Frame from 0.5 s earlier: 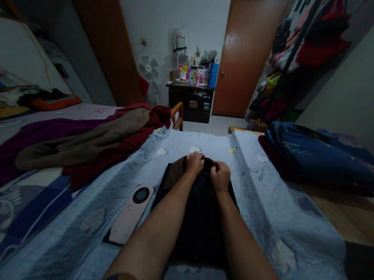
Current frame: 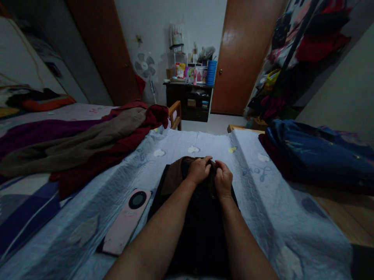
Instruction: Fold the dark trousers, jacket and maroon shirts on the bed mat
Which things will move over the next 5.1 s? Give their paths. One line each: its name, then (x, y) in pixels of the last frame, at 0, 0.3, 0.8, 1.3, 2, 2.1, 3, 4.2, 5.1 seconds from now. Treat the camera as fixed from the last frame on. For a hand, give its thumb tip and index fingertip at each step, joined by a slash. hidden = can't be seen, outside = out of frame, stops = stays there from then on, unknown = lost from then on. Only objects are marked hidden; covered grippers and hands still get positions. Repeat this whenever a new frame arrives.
black jacket with brown collar: (197, 208) (197, 209) (198, 209) (198, 209) (198, 208) (198, 209) (197, 211) (189, 212) (193, 213)
left hand: (209, 166)/(212, 158) (215, 171)/(214, 158) (219, 176)/(216, 159) (213, 170)/(213, 157) (211, 175)/(216, 160) (211, 173)/(214, 159) (199, 188)/(204, 185) (169, 206)/(185, 186) (185, 190)/(191, 185)
right hand: (218, 169)/(214, 162) (221, 169)/(219, 161) (227, 167)/(224, 163) (220, 165)/(221, 162) (218, 165)/(218, 163) (217, 166)/(217, 163) (219, 167)/(217, 163) (203, 176)/(198, 176) (199, 198)/(197, 193)

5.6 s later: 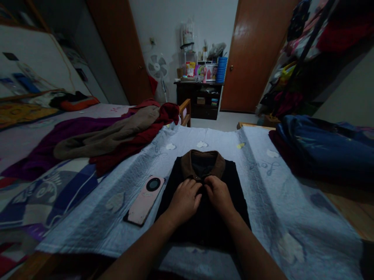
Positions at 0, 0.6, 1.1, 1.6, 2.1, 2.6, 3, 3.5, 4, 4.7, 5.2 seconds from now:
left hand: (199, 196)/(203, 189) (197, 201)/(203, 191) (192, 202)/(195, 193) (206, 223)/(211, 203) (205, 225)/(218, 212) (205, 225)/(217, 212) (205, 225)/(215, 209) (207, 224)/(210, 201) (183, 200)/(182, 186) (176, 196)/(169, 183) (186, 208)/(182, 189)
right hand: (208, 185)/(204, 184) (202, 191)/(196, 191) (212, 194)/(205, 193) (224, 196)/(228, 183) (217, 208)/(218, 190) (220, 207)/(217, 190) (229, 201)/(230, 187) (209, 215)/(206, 195) stops

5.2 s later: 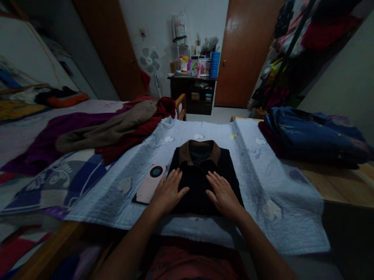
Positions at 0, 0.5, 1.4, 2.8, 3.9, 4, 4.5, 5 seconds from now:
left hand: (187, 188)/(182, 173) (196, 203)/(198, 184) (204, 192)/(199, 177) (202, 195)/(201, 178) stops
right hand: (207, 191)/(206, 177) (207, 191)/(205, 177) (207, 191)/(205, 177) (203, 195)/(203, 179) (218, 188)/(220, 175) (224, 186)/(227, 175) (205, 189)/(206, 176) (218, 180)/(222, 170)

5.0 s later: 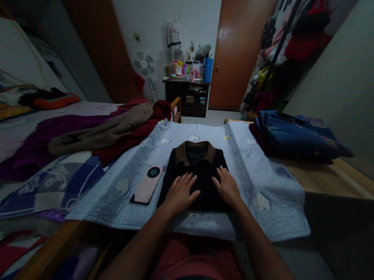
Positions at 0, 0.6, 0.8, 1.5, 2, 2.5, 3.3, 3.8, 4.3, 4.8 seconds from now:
right hand: (213, 178)/(217, 169) (219, 177)/(218, 170) (222, 177)/(218, 169) (203, 182)/(204, 172) (216, 179)/(218, 170) (203, 183)/(202, 174) (220, 179)/(227, 170) (222, 169)/(227, 170) (221, 168)/(225, 165) (191, 180)/(193, 167)

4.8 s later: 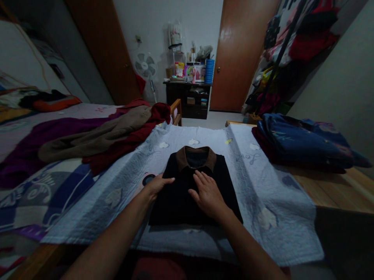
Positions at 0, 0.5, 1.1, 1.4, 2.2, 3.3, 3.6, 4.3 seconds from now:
black jacket with brown collar: (195, 185) (194, 186) (195, 186) (195, 187) (205, 182) (327, 123) (324, 123) (312, 132)
left hand: (177, 180)/(176, 177) (176, 180)/(175, 178) (176, 180)/(175, 179) (176, 179)/(174, 177) (183, 170)/(181, 161) (302, 114)/(296, 108) (302, 118)/(294, 111) (312, 132)/(311, 125)
right hand: (189, 192)/(191, 176) (205, 182)/(201, 179) (222, 173)/(227, 168) (223, 180)/(227, 178) (234, 177)/(231, 162) (363, 120)/(364, 112) (361, 123)/(363, 114) (308, 128)/(309, 124)

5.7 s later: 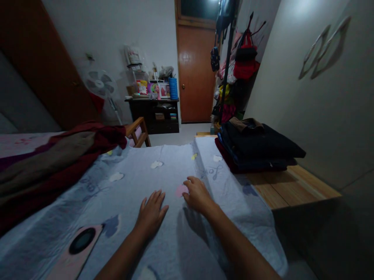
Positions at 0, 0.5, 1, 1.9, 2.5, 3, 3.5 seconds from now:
maroon shirt: (67, 166) (67, 166) (67, 166) (67, 166) (21, 185) outside (52, 189)
left hand: (165, 205)/(166, 194) (165, 207)/(164, 195) (164, 209)/(164, 197) (66, 176)/(67, 174) (77, 180)/(70, 169) (54, 156)/(62, 155) (124, 171)/(129, 166)
right hand: (185, 193)/(183, 184) (176, 202)/(175, 193) stops

